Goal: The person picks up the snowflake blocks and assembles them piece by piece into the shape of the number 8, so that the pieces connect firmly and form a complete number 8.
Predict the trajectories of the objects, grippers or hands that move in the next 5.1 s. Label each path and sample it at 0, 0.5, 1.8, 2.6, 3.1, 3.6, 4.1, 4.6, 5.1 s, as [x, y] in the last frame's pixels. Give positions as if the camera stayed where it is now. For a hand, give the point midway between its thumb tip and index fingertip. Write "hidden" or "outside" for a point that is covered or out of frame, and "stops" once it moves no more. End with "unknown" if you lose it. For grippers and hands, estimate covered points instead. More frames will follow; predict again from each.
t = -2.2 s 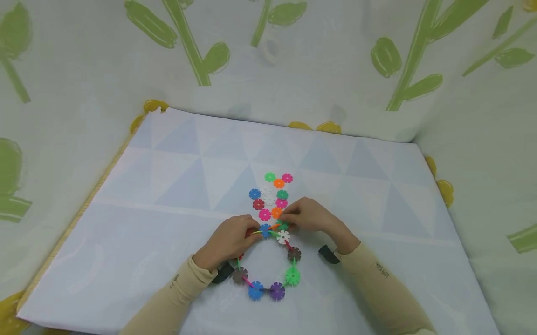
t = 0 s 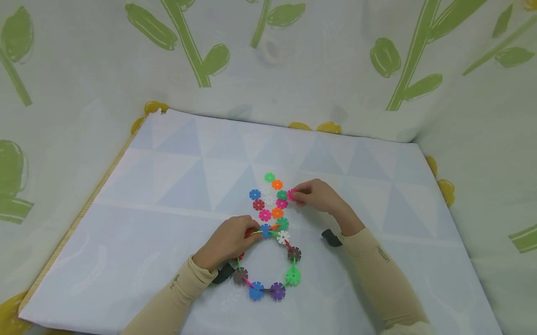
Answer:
pink snowflake block: [292, 195] [295, 215] [290, 219] stops
teal green snowflake block: [282, 195] [282, 195] [282, 195] [282, 195] [282, 195] [281, 194] [283, 195] [297, 206] [298, 215]
right hand: [290, 197] [293, 221] [288, 224] [287, 223] [299, 197] [279, 194] [280, 197] [293, 202] [293, 211]

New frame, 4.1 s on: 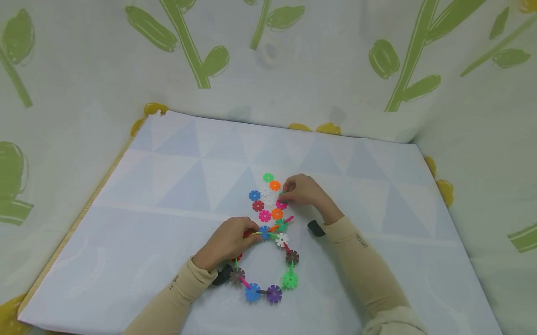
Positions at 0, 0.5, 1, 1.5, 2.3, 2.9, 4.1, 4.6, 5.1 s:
teal green snowflake block: [283, 195] [297, 206] [298, 215] [299, 216] [296, 218] [295, 216] [293, 209] [293, 212] [291, 214]
right hand: [280, 197] [293, 203] [293, 211] [293, 212] [287, 214] [286, 211] [287, 203] [289, 209] [287, 210]

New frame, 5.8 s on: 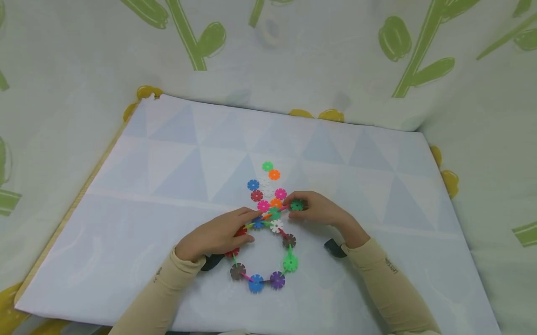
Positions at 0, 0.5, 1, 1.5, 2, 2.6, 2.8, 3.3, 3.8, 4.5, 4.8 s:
multicolored snowflake block ring assembly: [263, 253] [264, 259] [267, 264] stops
teal green snowflake block: [297, 206] [298, 209] [298, 210] [296, 206] [289, 207] [294, 210] [292, 209] [292, 194] [284, 208] stops
left hand: [256, 229] [264, 222] [279, 228] [276, 231] [266, 242] stops
right hand: [285, 213] [285, 218] [283, 220] [282, 215] [276, 220] [280, 223] [279, 222] [285, 201] [278, 204] stops

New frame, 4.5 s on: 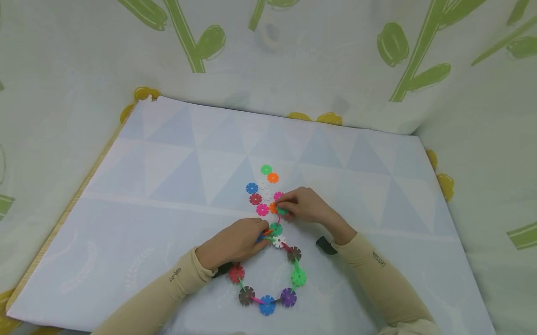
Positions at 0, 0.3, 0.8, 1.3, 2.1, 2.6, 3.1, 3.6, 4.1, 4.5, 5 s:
left hand: [265, 243] [265, 244] [264, 243] [265, 243] [266, 241] [259, 216] [282, 207] [276, 204] [279, 203] [272, 201] [255, 197]
right hand: [275, 208] [275, 209] [275, 211] [277, 212] [273, 207] [287, 220] [277, 232] [275, 225] [278, 223] stops

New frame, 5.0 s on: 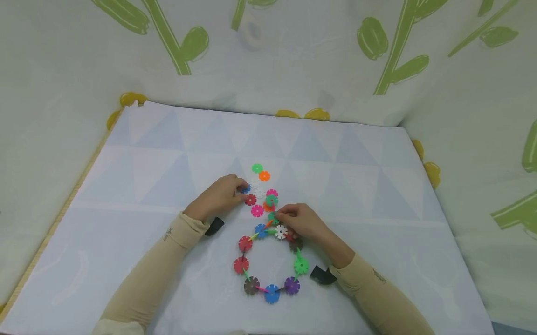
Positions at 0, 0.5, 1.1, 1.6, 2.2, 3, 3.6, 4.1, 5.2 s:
pink snowflake block: [273, 209] [275, 209] [275, 210] [276, 210] [276, 210] [278, 211] [278, 213] [279, 215] [287, 209]
teal green snowflake block: [271, 200] [273, 200] [273, 200] [274, 200] [273, 201] [275, 203] [275, 205] [276, 206] [286, 199]
dark red snowflake block: [250, 199] [252, 201] [253, 199] [258, 195] [264, 195] [267, 198] [268, 200] [269, 202] [280, 193]
left hand: [246, 195] [249, 202] [250, 202] [256, 197] [261, 199] [265, 201] [266, 203] [268, 204] [244, 188]
right hand: [274, 219] [281, 215] [276, 203] [276, 204] [276, 204] [276, 203] [276, 204] [276, 205] [287, 202]

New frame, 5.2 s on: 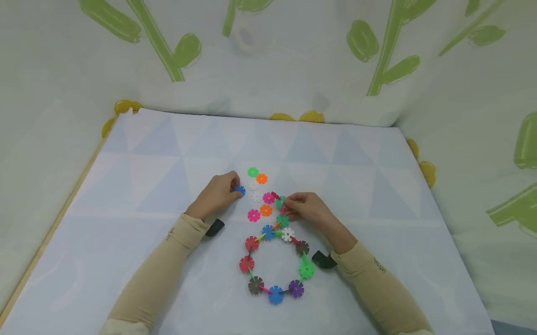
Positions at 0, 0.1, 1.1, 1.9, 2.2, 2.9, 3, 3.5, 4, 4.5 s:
blue snowflake block: [240, 191] [239, 191] [262, 196] [263, 198] [264, 197] [264, 198] [264, 197] [268, 196] stops
left hand: [239, 192] [238, 192] [260, 193] [262, 194] [262, 194] [265, 194] [264, 193] [233, 182] [244, 185] [254, 186]

